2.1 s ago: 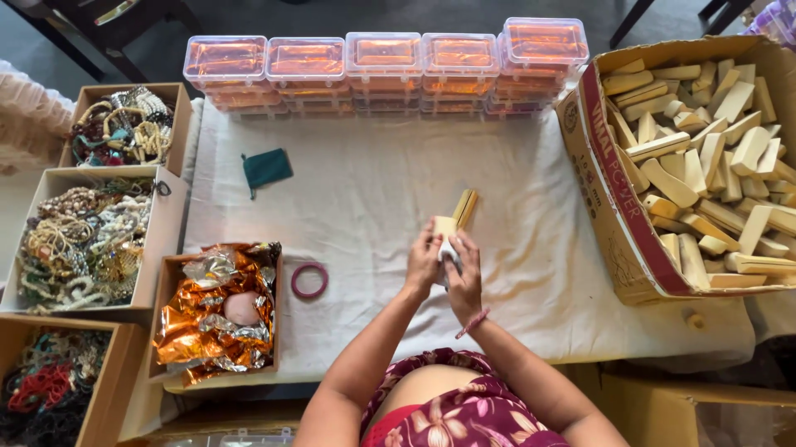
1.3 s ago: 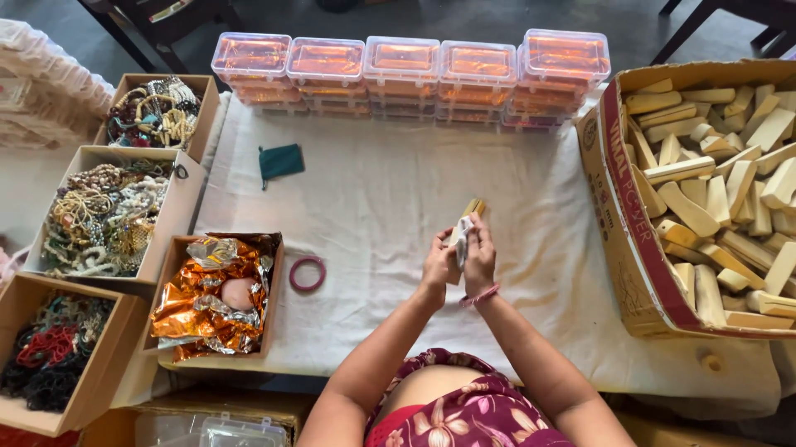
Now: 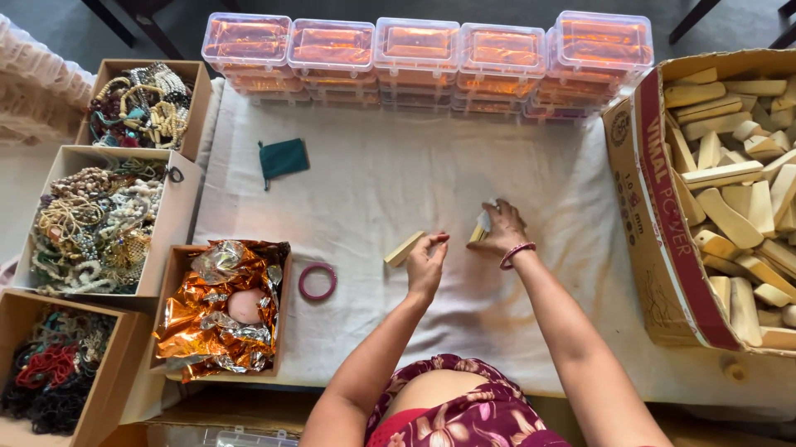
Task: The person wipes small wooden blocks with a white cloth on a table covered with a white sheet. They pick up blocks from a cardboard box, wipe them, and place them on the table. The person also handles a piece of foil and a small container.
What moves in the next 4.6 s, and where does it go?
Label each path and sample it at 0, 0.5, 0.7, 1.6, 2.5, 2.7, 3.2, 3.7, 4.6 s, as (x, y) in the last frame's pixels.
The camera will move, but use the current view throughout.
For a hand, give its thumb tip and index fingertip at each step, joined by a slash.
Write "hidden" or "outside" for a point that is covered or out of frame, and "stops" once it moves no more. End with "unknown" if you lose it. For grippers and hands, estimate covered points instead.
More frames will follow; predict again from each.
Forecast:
white cloth: (486, 217) (447, 238) (475, 238) (447, 250) (468, 248) (476, 248) (468, 252) (454, 235) (448, 235)
small wooden block: (404, 248) (404, 248) (404, 248) (404, 248) (404, 248) (411, 244) (450, 260) hidden hidden
small wooden block: (479, 231) (465, 223) (466, 264) (450, 261) (482, 376) stops
left hand: (445, 243)/(447, 237) (431, 224)/(456, 226) (463, 250)/(467, 244) (438, 230)/(439, 216) (442, 257)/(446, 242) (409, 258)/(406, 236) (458, 274)/(456, 248) (443, 240)/(458, 227) (437, 243)/(453, 233)
right hand: (469, 247)/(486, 201) (449, 252)/(443, 231) (483, 222)/(485, 204) (447, 261)/(447, 244) (471, 242)/(480, 224) (473, 254)/(477, 236) (460, 248)/(454, 244) (450, 256)/(461, 225) (435, 253)/(455, 224)

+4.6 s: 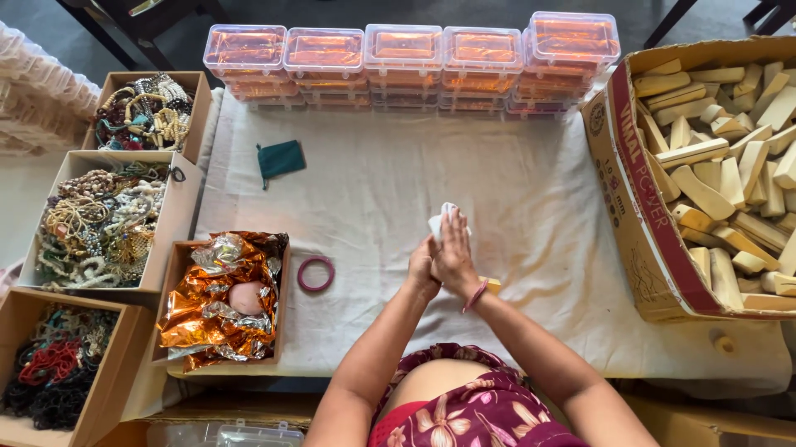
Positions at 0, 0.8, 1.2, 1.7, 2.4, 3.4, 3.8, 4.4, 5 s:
white cloth: (442, 222) (423, 235) (429, 241) (473, 227) (470, 226) (442, 231) (441, 238) (442, 237) (443, 244)
small wooden block: hidden hidden (437, 236) (450, 251) (459, 248) (433, 256) (434, 258) stops
left hand: (431, 233)/(447, 224) (422, 229)/(439, 220) (411, 236)/(429, 224) (450, 233)/(457, 225) (469, 248)/(460, 234) (405, 218)/(446, 222) (401, 229)/(443, 240) (398, 238)/(440, 243) (398, 239)/(439, 244)
right hand: (430, 240)/(448, 212) (427, 254)/(416, 238) (415, 262)/(417, 233) (508, 196)/(485, 203) (483, 212)/(473, 218) (438, 247)/(438, 233) (437, 253)/(433, 241) (442, 255)/(434, 246) (441, 263)/(436, 250)

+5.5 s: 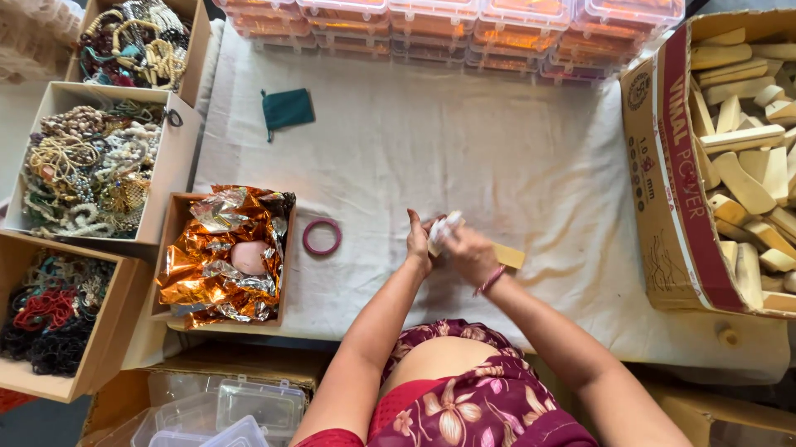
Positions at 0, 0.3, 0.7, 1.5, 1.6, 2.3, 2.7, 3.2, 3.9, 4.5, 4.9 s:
white cloth: (444, 230) (439, 238) (451, 218) (440, 229) (450, 214) (435, 221) (445, 208) (456, 218) (456, 219) (486, 239) (463, 238)
small wooden block: (448, 231) (451, 227) (439, 241) (452, 223) (437, 239) (444, 199) (442, 217) (440, 236) (438, 241) (449, 222) (438, 222)
small wooden block: (504, 255) (504, 255) (504, 255) (504, 255) (504, 255) (504, 255) (504, 255) (504, 255) (504, 255) (489, 235) (482, 224)
left hand: (407, 211)/(448, 216) (409, 209)/(446, 214) (409, 211)/(444, 214) (410, 209)/(443, 212) (431, 213)/(439, 212) (436, 195)/(442, 188) (436, 198)/(451, 195) (431, 203)/(442, 217) (434, 222)/(442, 227) (462, 227)/(452, 211) (461, 223)/(474, 221)
right hand: (452, 242)/(443, 228) (450, 244)/(439, 230) (449, 234)/(442, 221) (445, 243)/(437, 224) (453, 225)/(447, 208) (447, 231)/(446, 212) (451, 223)/(447, 206) (449, 230)/(455, 210) (455, 236)/(445, 217) (483, 260)/(486, 235) (466, 255)/(463, 232)

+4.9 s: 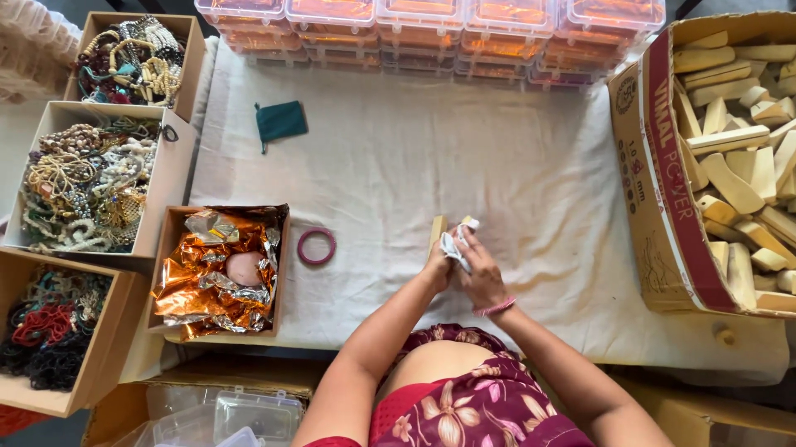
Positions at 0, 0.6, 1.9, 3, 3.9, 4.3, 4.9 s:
white cloth: (455, 245) (452, 240) (455, 245) (469, 221) (468, 215) (470, 210) (474, 202)
small wooden block: (466, 230) (462, 238) (460, 232) (450, 230) (454, 235) (460, 243) (463, 231)
left hand: (454, 230)/(467, 227) (448, 234)/(458, 238) (432, 219)/(448, 230) (433, 213)/(448, 224) (446, 218)/(457, 227) (458, 220)/(469, 233) (458, 205)/(463, 192)
right hand: (458, 261)/(454, 238) (457, 261)/(449, 249) (455, 262)/(447, 256) (466, 241)/(459, 226) (470, 232)/(460, 214) (467, 230)/(463, 211) (485, 220)/(486, 203)

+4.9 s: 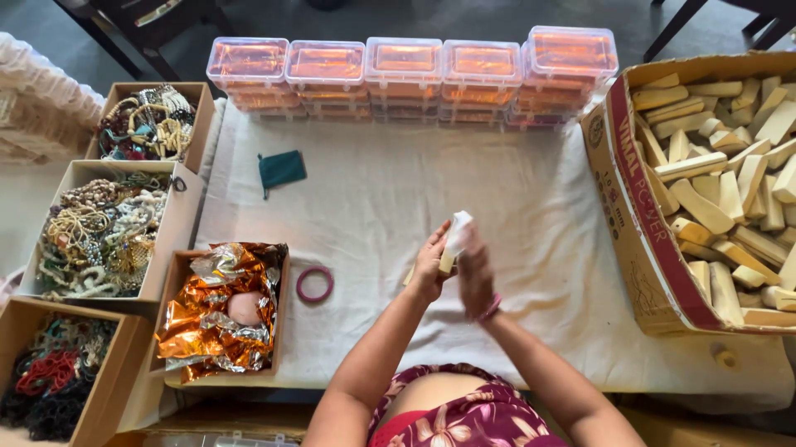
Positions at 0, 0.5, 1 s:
left hand: (446, 235)/(450, 223) (440, 246)/(461, 241) (447, 242)/(466, 238)
right hand: (471, 248)/(470, 231) (442, 261)/(439, 243) (440, 271)/(437, 250)

